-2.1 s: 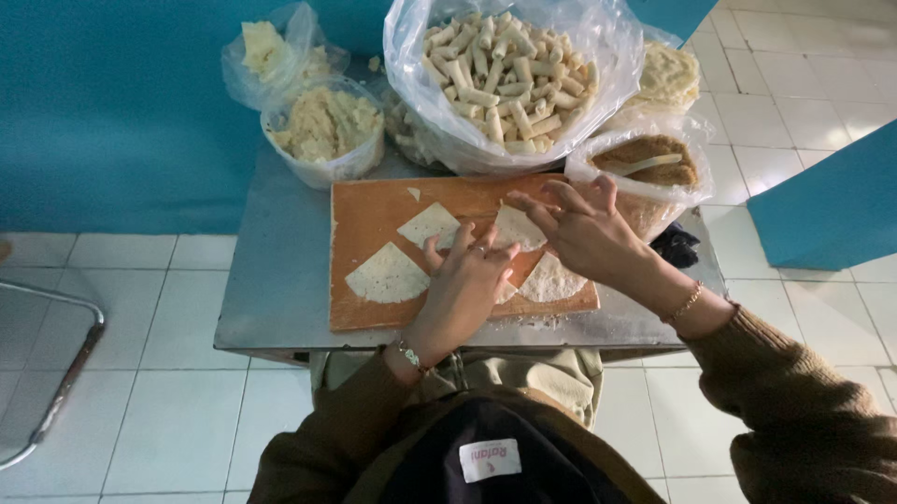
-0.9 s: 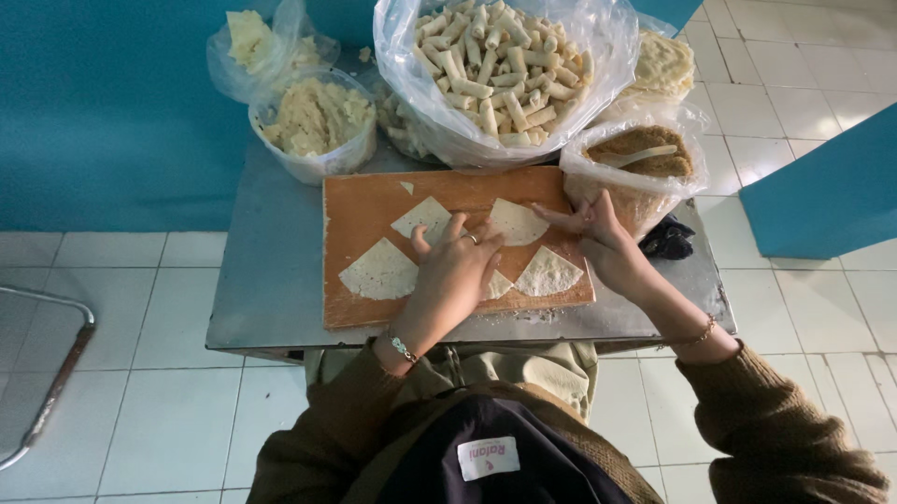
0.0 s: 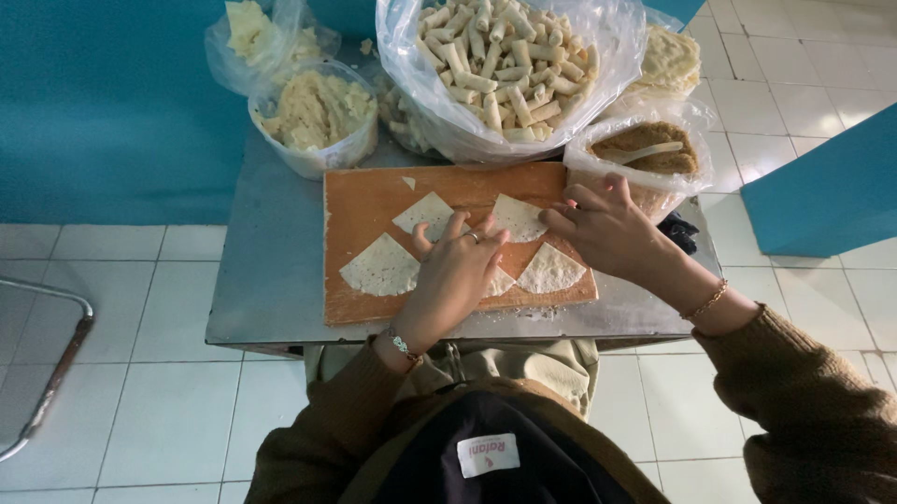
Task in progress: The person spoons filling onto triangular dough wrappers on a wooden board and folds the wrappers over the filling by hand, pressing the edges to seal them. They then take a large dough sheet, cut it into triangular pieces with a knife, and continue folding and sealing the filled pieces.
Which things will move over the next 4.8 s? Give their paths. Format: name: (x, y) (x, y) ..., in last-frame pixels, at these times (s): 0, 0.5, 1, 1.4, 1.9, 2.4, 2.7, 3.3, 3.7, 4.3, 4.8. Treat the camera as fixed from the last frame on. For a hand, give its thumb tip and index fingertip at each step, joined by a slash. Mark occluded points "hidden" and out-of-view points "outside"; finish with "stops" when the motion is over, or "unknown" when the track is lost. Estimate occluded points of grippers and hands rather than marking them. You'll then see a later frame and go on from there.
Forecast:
left hand: (498, 256)/(508, 234) (497, 256)/(507, 236) (500, 251)/(507, 232) (540, 297)/(546, 270) (540, 301)/(546, 280) (537, 297)/(542, 282) (539, 303)/(544, 277) (526, 306)/(530, 289) (520, 304)/(521, 290) (507, 303)/(507, 287) (495, 297)/(499, 279)
right hand: (563, 228)/(552, 217) (560, 249)/(535, 218) (590, 234)/(566, 213) (620, 314)/(611, 277) (595, 296)/(577, 264) (600, 300)/(588, 292) (636, 295)/(612, 275) (623, 304)/(622, 275) (575, 319)/(590, 296) (569, 338)/(555, 314) (531, 325)/(533, 314)

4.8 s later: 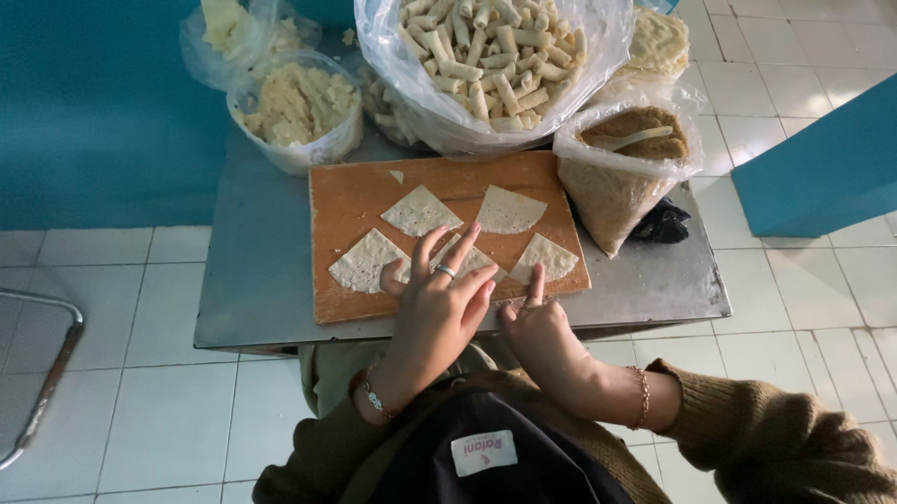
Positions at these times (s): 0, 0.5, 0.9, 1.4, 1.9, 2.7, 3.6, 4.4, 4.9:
cream plastic spoon: (635, 137) (635, 137) (635, 137) (638, 142) (646, 147) (517, 256) (532, 254) (588, 253) (596, 246)
left hand: (490, 290)/(493, 271) (477, 286)/(483, 267) (459, 279)/(465, 260) (445, 274)/(452, 253) (426, 268)/(431, 245) (446, 299)/(468, 273) (438, 296)/(458, 270) (519, 288)/(544, 260) (518, 290)/(525, 263)
right hand: (527, 316)/(529, 305) (652, 229)/(645, 224) (635, 128)/(653, 137) (667, 132)/(671, 127) (691, 144)/(685, 159) (558, 254)/(561, 254) (576, 249)/(577, 255) (628, 254)/(631, 257) (638, 246)/(640, 254)

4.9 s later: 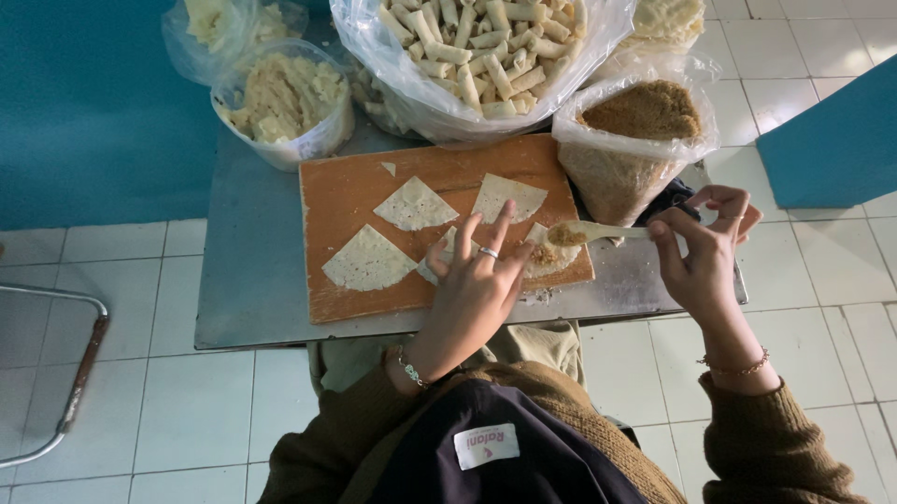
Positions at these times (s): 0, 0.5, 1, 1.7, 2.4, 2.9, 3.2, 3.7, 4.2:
cream plastic spoon: (603, 231) (592, 199) (547, 184) (545, 203) (547, 200) (636, 144) (656, 119) (648, 126) (603, 147)
left hand: (523, 277)/(531, 250) (530, 279)/(542, 244) (495, 262)/(496, 239) (470, 248)/(470, 243) (450, 255)/(469, 245) (438, 263)/(465, 246) (458, 259)/(465, 245) (429, 251)/(437, 235) (395, 241)/(404, 226)
right hand: (650, 228)/(652, 236) (644, 196)/(646, 207) (584, 182)/(599, 190) (597, 216)/(594, 218) (596, 215)/(599, 214) (672, 183)/(691, 176) (689, 143)/(702, 136) (697, 145)/(718, 124) (656, 158)/(662, 144)

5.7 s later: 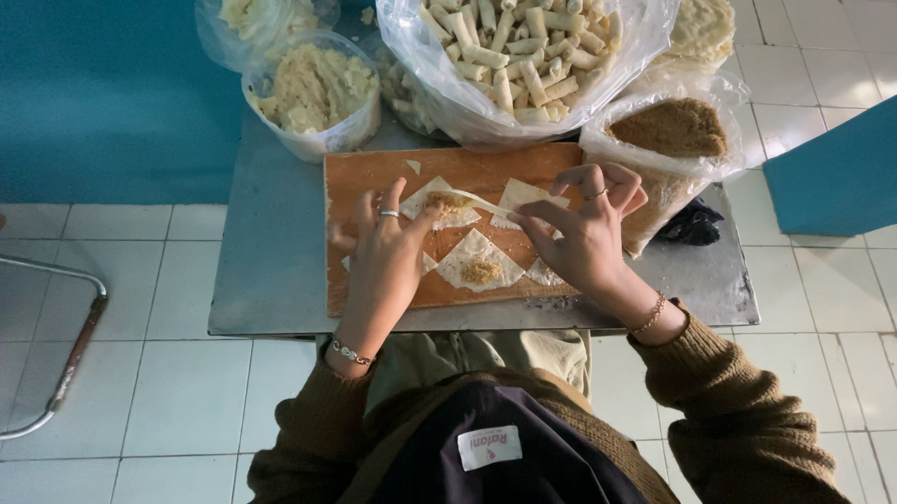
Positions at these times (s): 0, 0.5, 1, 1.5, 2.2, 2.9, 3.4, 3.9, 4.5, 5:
cream plastic spoon: (479, 204) (477, 202) (424, 267) (424, 265) (566, 187) (667, 150) stops
left hand: (411, 250)/(438, 210) (378, 239)/(381, 228) (350, 249)/(349, 252) (360, 247)/(372, 232) (380, 248)/(383, 234) (360, 256)/(357, 259) (358, 256)/(362, 230) (391, 246)/(393, 213) (387, 253)/(392, 221) (386, 265)/(395, 220)
right hand: (517, 221)/(524, 213) (515, 217)/(528, 207) (490, 285)/(468, 278) (489, 289)/(467, 288) (620, 229)/(642, 221) (431, 276)/(442, 260) (422, 271)/(429, 250) (423, 268)/(431, 249) (417, 267)/(421, 242) (398, 268)/(403, 210)

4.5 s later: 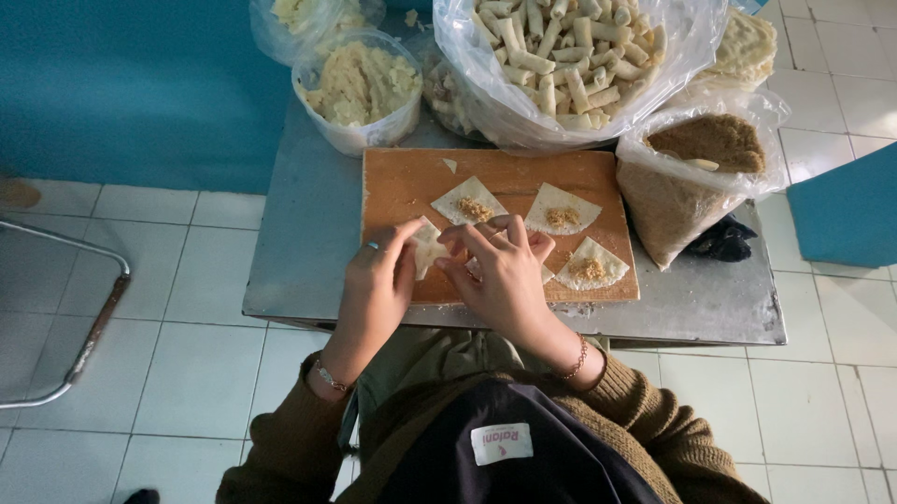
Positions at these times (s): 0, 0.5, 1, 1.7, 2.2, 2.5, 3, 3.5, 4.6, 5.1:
triangular dough wrapper: (426, 248) (425, 249) (422, 253) (421, 238) (422, 237) (423, 235) (423, 233) (421, 232) (421, 224) (419, 222)
left hand: (413, 249)/(421, 218) (409, 261)/(423, 218) (405, 280)/(424, 242) (411, 254)/(408, 244) (417, 260)/(406, 250) (418, 255)/(411, 243) (416, 252)/(413, 241) (415, 247)/(407, 241) (411, 234)/(411, 236) (413, 227)/(411, 226)
right hand: (440, 265)/(446, 240) (422, 265)/(432, 208) (443, 281)/(428, 216) (431, 261)/(425, 251) (435, 271)/(424, 251) (435, 264)/(428, 253) (432, 254)/(424, 243) (440, 257)/(427, 241) (432, 248)/(423, 231) (439, 245)/(426, 227)

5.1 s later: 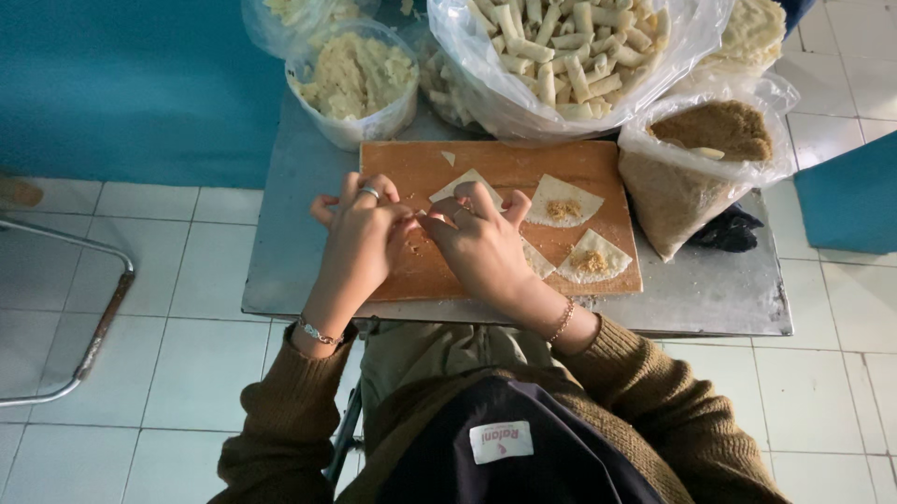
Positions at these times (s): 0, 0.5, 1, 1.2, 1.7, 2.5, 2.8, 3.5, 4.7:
triangular dough wrapper: (537, 260) (537, 260) (537, 260) (537, 260) (537, 260) (528, 259) (538, 258) (537, 256) (524, 242)
left hand: (413, 220)/(411, 220) (406, 220)/(411, 211) (376, 213)/(378, 203) (374, 213)/(375, 204) (469, 265)/(458, 259) (483, 263)/(478, 260) (494, 260)/(503, 245) (492, 272)/(515, 244) (492, 274)/(496, 256)
right hand: (440, 238)/(426, 220) (451, 230)/(422, 208) (437, 217)/(421, 201) (439, 212)/(414, 189) (551, 207)/(552, 189) (534, 275)/(550, 263) (534, 274)/(543, 265) (533, 265)/(539, 258) (509, 267)/(510, 258)

